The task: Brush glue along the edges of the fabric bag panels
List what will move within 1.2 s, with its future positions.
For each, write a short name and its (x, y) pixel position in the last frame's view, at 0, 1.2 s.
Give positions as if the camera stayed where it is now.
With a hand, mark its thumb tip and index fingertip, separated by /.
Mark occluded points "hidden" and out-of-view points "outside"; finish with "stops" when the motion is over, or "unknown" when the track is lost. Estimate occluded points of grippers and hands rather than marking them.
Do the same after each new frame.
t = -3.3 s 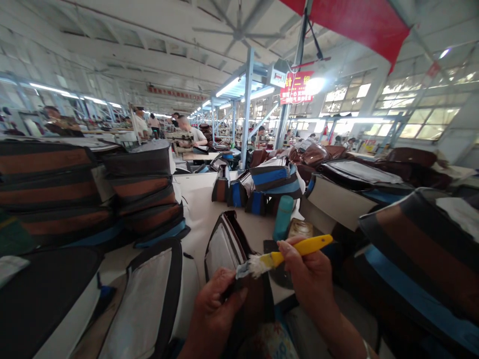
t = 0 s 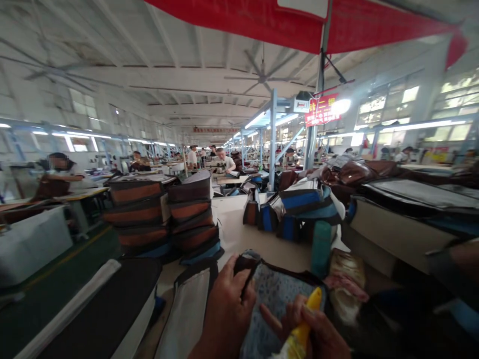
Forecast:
yellow-handled glue brush: (302, 331) (305, 258)
brown and black bag panel with patterned lining: (273, 304) (277, 317)
left hand: (247, 283)/(253, 269) (257, 281)/(257, 279)
right hand: (309, 307)/(304, 322) (296, 249)/(294, 257)

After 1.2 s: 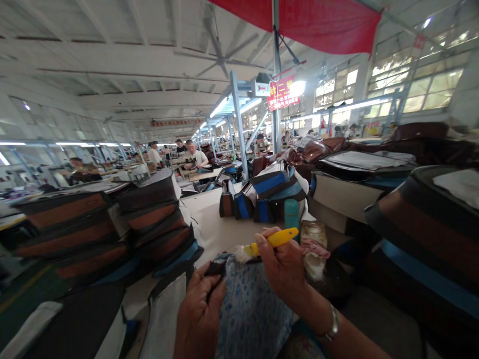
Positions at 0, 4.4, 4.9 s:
brown and black bag panel with patterned lining: (247, 307) (267, 169) (267, 169)
brown and black bag panel with white lining: hidden (155, 226) (244, 280)
left hand: (223, 279)/(226, 275) (120, 275)/(127, 288) (259, 308)/(252, 299)

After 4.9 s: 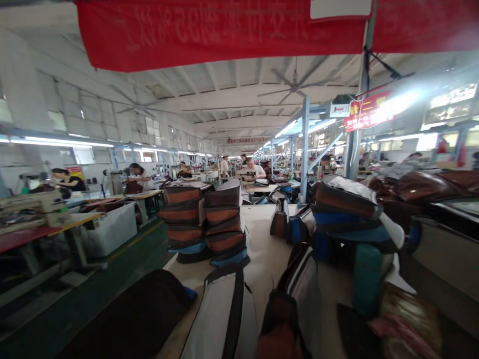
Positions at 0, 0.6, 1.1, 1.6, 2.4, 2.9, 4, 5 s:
yellow-handled glue brush: hidden outside (414, 345) outside outside (361, 317) (392, 336) outside
brown and black bag panel with white lining: (292, 309) (291, 296) (298, 297) (299, 296) (302, 310) (312, 318) (315, 315) (316, 312)
left hand: (306, 351)/(298, 336) (274, 315)/(260, 295) (288, 341)/(288, 321) (292, 337)/(291, 322) (298, 305)/(304, 309) (324, 321)/(333, 321) (321, 319)/(326, 319) (354, 354)/(364, 356)

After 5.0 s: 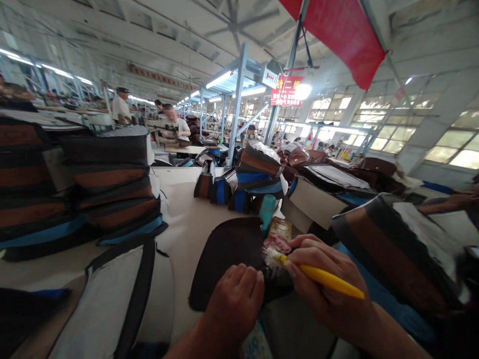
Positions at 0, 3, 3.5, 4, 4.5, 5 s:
yellow-handled glue brush: (311, 272) hidden hidden (291, 241) (245, 224) (252, 218)
brown and black bag panel with white lining: (232, 264) hidden hidden (227, 257) (223, 267) (220, 272)

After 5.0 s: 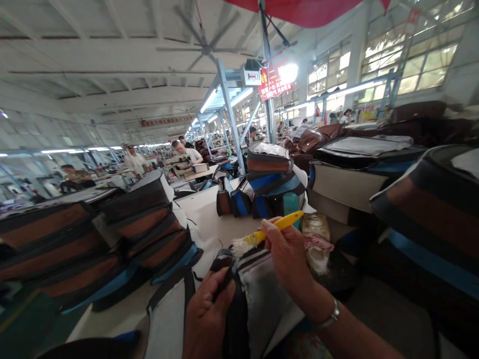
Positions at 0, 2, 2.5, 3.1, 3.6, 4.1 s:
yellow-handled glue brush: (267, 231) hidden (366, 273) (286, 262) (318, 262) (302, 276)
blue and black bag panel: hidden hidden (256, 301) (261, 292) stops

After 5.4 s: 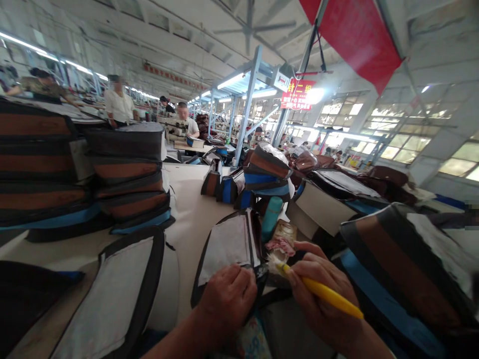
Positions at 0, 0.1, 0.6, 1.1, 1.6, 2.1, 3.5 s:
yellow-handled glue brush: (311, 285) (303, 286) (296, 282) (315, 260) (251, 296) (234, 299) (247, 265)
blue and black bag panel: (231, 259) (230, 260) (234, 263) (240, 260) (227, 264) (230, 262) (222, 279)
left hand: (251, 284)/(255, 280) (253, 285)/(256, 283) (256, 296)/(260, 292) (227, 251)/(231, 248) (205, 247)/(208, 248) (218, 247)/(215, 246) (225, 249)/(220, 254)
right hand: (287, 277)/(287, 284) (285, 277)/(285, 283) (278, 277)/(283, 287) (315, 248)/(314, 254) (260, 276)/(257, 287) (234, 297)/(232, 299) (239, 262)/(229, 259)

